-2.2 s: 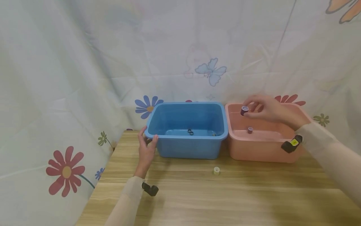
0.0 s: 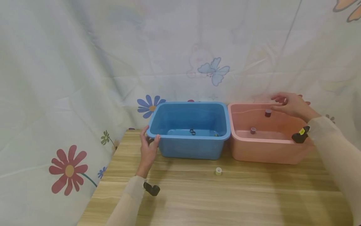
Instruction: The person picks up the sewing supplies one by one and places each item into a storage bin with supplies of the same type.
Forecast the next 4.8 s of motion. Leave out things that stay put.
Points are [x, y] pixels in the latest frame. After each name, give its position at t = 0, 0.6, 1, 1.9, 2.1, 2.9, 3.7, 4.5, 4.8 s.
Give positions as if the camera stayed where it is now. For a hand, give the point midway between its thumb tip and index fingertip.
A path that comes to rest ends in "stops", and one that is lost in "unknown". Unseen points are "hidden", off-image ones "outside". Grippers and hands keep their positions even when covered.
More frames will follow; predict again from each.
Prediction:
dark purple thread spool: [268, 114] [283, 134] stops
right hand: [264, 104] [264, 102] [261, 100] [256, 104] [257, 106] [251, 117] [239, 132] [228, 150] [226, 154]

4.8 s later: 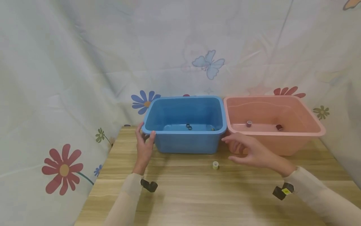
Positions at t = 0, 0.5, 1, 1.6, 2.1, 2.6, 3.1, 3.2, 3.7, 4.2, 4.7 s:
right hand: [222, 149] [217, 155] [213, 159] [211, 162] [211, 163] [211, 164] [211, 165] [211, 164] [212, 163] stops

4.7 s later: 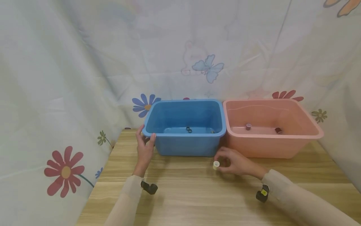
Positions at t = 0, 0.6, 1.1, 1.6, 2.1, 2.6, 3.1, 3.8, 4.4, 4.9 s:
pale yellow thread spool: [216, 165] [217, 162] [217, 158] [218, 153] [221, 143] [228, 124] [234, 111] [244, 103] [258, 98] [262, 100]
right hand: [212, 164] [213, 161] [213, 158] [214, 153] [217, 144] [229, 126] [229, 112] [239, 105] [251, 100] [256, 101]

